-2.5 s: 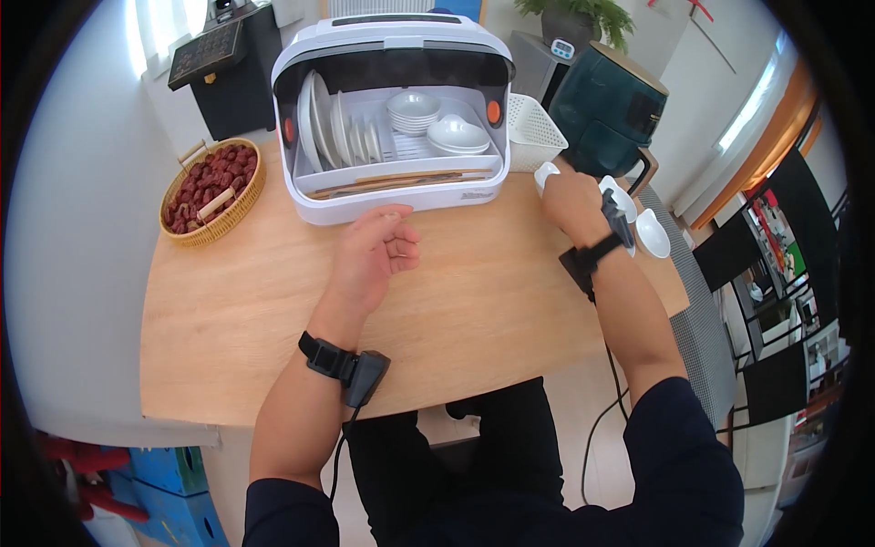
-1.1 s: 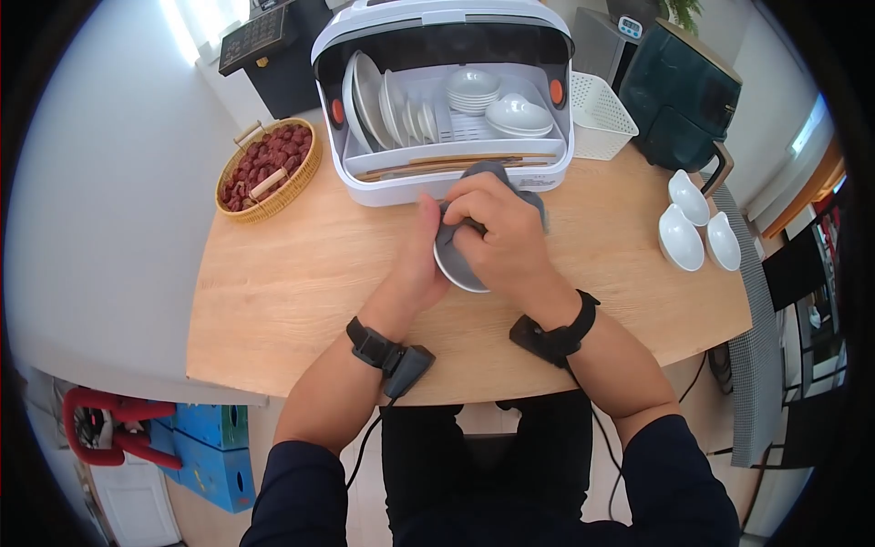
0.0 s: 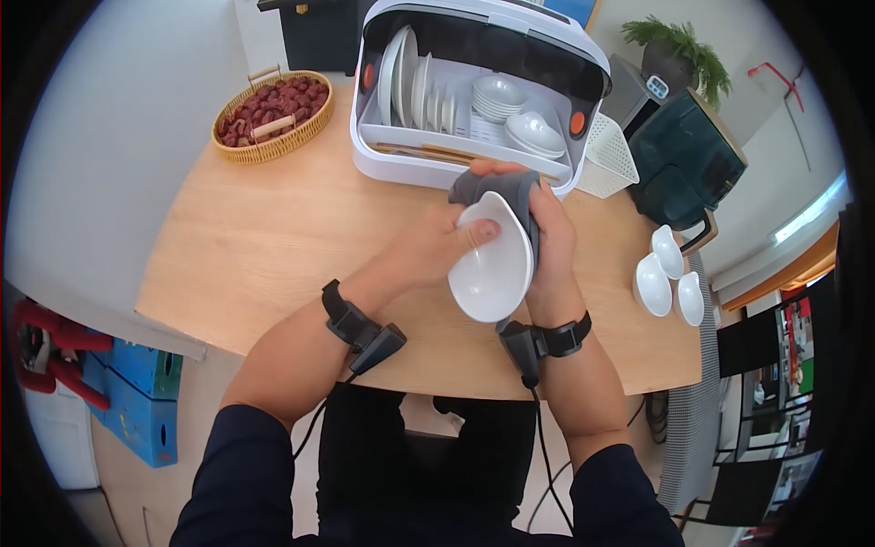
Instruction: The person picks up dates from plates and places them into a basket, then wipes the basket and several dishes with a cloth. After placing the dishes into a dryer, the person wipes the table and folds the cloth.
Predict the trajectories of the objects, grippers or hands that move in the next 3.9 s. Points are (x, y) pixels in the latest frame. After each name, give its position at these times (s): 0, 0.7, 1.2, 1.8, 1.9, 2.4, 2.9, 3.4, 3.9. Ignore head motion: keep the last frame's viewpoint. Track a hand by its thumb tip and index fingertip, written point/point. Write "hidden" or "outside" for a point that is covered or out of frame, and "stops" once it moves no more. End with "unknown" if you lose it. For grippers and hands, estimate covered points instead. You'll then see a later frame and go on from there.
white spouted bowl: (489, 260) (482, 228) (456, 191) (451, 211) (456, 217) (456, 212) (445, 194) (472, 228) (441, 182)
gray cloth: (503, 196) (483, 282) (479, 274) (504, 205) (528, 202) (531, 207) (509, 259) (516, 211) (450, 268)
left hand: (497, 229)/(497, 233) (471, 198)/(471, 211) (428, 156)/(460, 149) (438, 165)/(474, 172) (443, 163)/(484, 178) (438, 156)/(489, 173) (421, 152)/(458, 153) (462, 188)/(465, 204) (423, 149)/(411, 168)
right hand: (537, 176)/(494, 166) (511, 177)/(471, 175) (486, 188)/(474, 186) (465, 238)/(460, 228) (482, 218)/(477, 212) (483, 222)/(478, 220) (501, 233)/(501, 221) (527, 176)/(503, 162) (496, 181)/(451, 186)

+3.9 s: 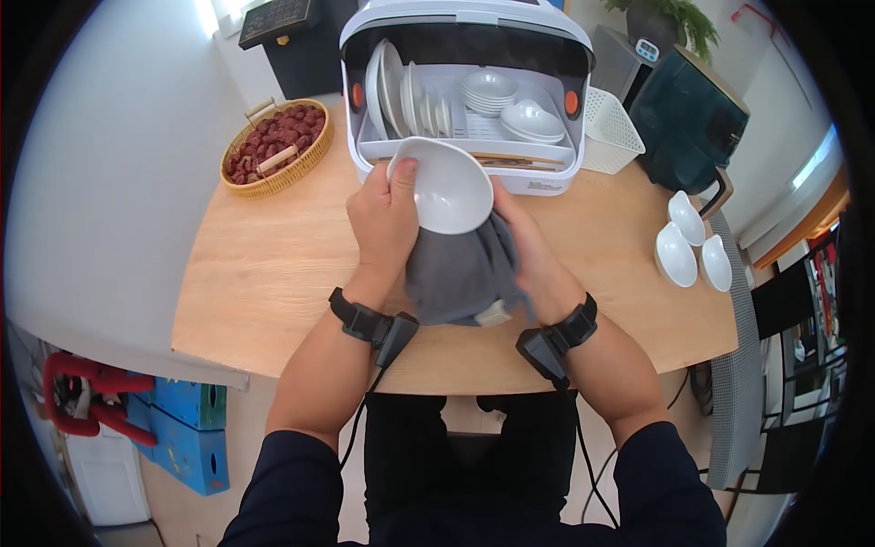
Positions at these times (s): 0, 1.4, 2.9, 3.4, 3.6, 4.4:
white spouted bowl: (446, 186) (464, 170) (535, 115) stops
white spouted bowl: (674, 256) (674, 256) (674, 256) (674, 256) (677, 255) (444, 187)
gray cloth: (462, 269) (474, 251) (574, 215) (636, 291) (632, 289) (524, 243)
left hand: (416, 159)/(410, 178) (427, 181)/(465, 161) (402, 166)/(432, 165) (422, 175)/(448, 173) (428, 179)/(453, 177) (403, 162)/(445, 155)
right hand: (493, 177)/(451, 189) (490, 208)/(481, 184) (579, 177)/(579, 155) (665, 289)/(674, 288) (664, 281)/(671, 283) (555, 190)/(550, 180)

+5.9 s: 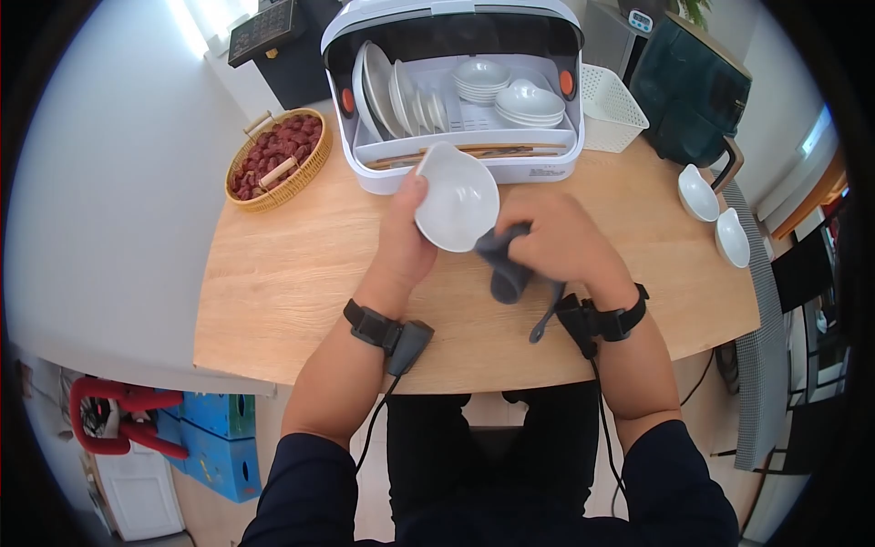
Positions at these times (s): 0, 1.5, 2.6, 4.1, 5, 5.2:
white spouted bowl: (455, 200) (494, 253) (449, 203) (465, 208) (498, 245) (468, 204)
gray cloth: (510, 264) (504, 193) (517, 224) (535, 220) (483, 178) (523, 251)
left hand: (420, 175)/(452, 157) (496, 218)/(478, 227) (390, 162)/(456, 157) (420, 171)/(476, 172) (479, 202)/(485, 214) (442, 177)/(446, 188)
right hand: (517, 239)/(503, 226) (513, 168)/(470, 176) (520, 165)/(498, 170) (486, 257)/(482, 249) (508, 174)/(478, 175) (516, 166)/(495, 169)

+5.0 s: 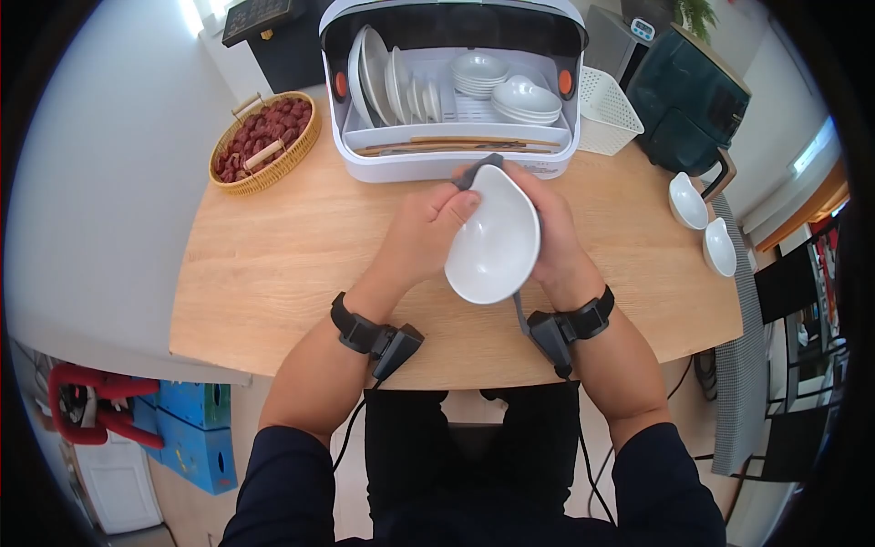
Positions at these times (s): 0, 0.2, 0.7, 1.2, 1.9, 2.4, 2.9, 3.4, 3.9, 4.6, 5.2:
white spouted bowl: (492, 238) (463, 194) (479, 204) (475, 230) (450, 177) (450, 177) (477, 228) (445, 182) (459, 185) (455, 219) (462, 218)
gray cloth: (479, 170) (515, 246) (528, 226) (505, 190) (504, 251) (500, 247) (507, 196) (462, 274) (498, 257) (472, 229) (483, 234)
left hand: (472, 194)/(477, 207) (435, 166)/(437, 179) (470, 188)/(478, 163) (486, 228)/(490, 187) (451, 194)/(440, 134) (416, 155)/(440, 142) (466, 191)/(471, 202) (411, 156)/(402, 175) (421, 160)/(427, 172) (442, 174)/(471, 171) (431, 167)/(487, 179)
right hand: (505, 167)/(473, 167) (513, 160)/(490, 162) (511, 159)/(516, 162) (491, 203)/(486, 171) (482, 181)/(474, 182) (483, 185)/(483, 184) (516, 179)/(481, 153) (493, 171)/(449, 186) (486, 195)/(481, 198) (458, 209)/(464, 176) (478, 220)/(473, 200)

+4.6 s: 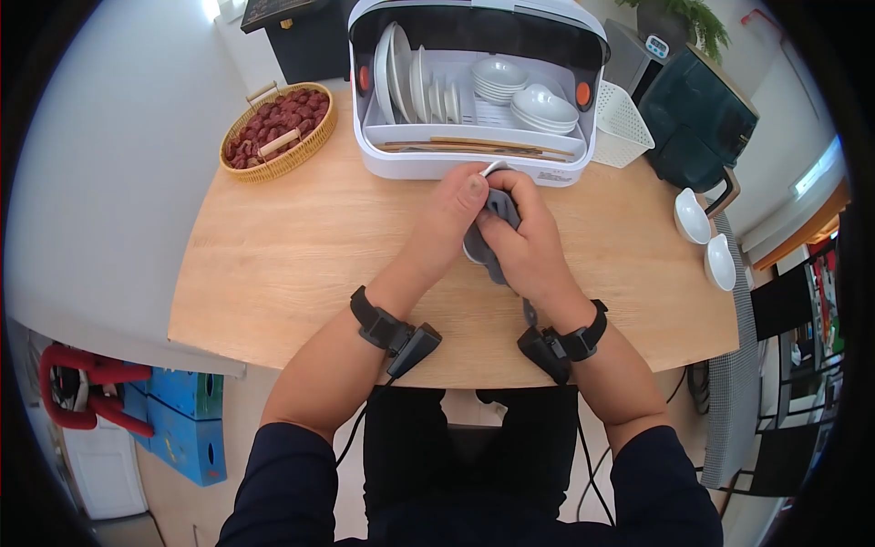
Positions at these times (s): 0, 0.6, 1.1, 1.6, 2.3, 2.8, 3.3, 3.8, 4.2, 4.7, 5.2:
white spouted bowl: (477, 219) (483, 219) (451, 176) (553, 87) (547, 99) stops
white spouted bowl: (692, 217) (692, 217) (692, 217) (692, 217) (692, 217) (693, 214) (556, 183) (462, 182) (468, 182) (476, 205) (469, 190)
gray cloth: (494, 230) (506, 234) (501, 229) (584, 168) (638, 227) (672, 267) (581, 237) (525, 235) (536, 243) (511, 198) (513, 231)
left hand: (468, 173)/(494, 173) (458, 166)/(508, 182) (384, 137)/(437, 128) (406, 141)/(455, 151) (414, 150)/(453, 153) (434, 162)/(464, 163) (474, 178)/(500, 179) (409, 143)/(460, 146) (408, 144)/(455, 143) (449, 159)/(485, 166) (419, 149)/(460, 149)
right hand: (481, 209)/(489, 178) (501, 220)/(499, 201) (479, 235)/(483, 212) (556, 120)/(566, 114) (621, 190)/(623, 181) (675, 227)/(682, 233) (559, 228)/(571, 221) (498, 224)/(498, 208) (510, 208)/(506, 208) (488, 238)/(475, 226) (509, 220)/(499, 203)

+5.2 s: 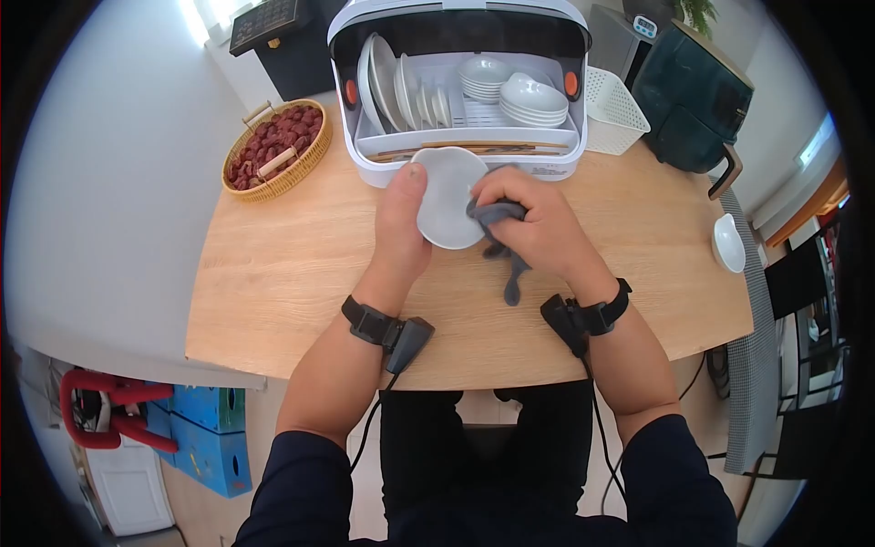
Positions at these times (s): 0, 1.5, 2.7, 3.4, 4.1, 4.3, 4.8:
white spouted bowl: (450, 198) (476, 233) (474, 191) (452, 189) (472, 219) (476, 201) (480, 228)
gray cloth: (503, 232) (518, 197) (508, 251) (497, 260) (483, 231) (483, 257) (526, 214)
left hand: (403, 161)/(446, 154) (479, 199)/(493, 208) (432, 171)/(467, 151) (410, 160)/(453, 152) (436, 167)/(495, 178) (434, 167)/(480, 175) (446, 170)/(483, 174)
right hand: (499, 222)/(487, 206) (511, 206)/(491, 178) (507, 165)/(492, 170) (484, 248)/(468, 229) (478, 213)/(480, 196) (473, 268)/(467, 256) (515, 178)/(511, 164)

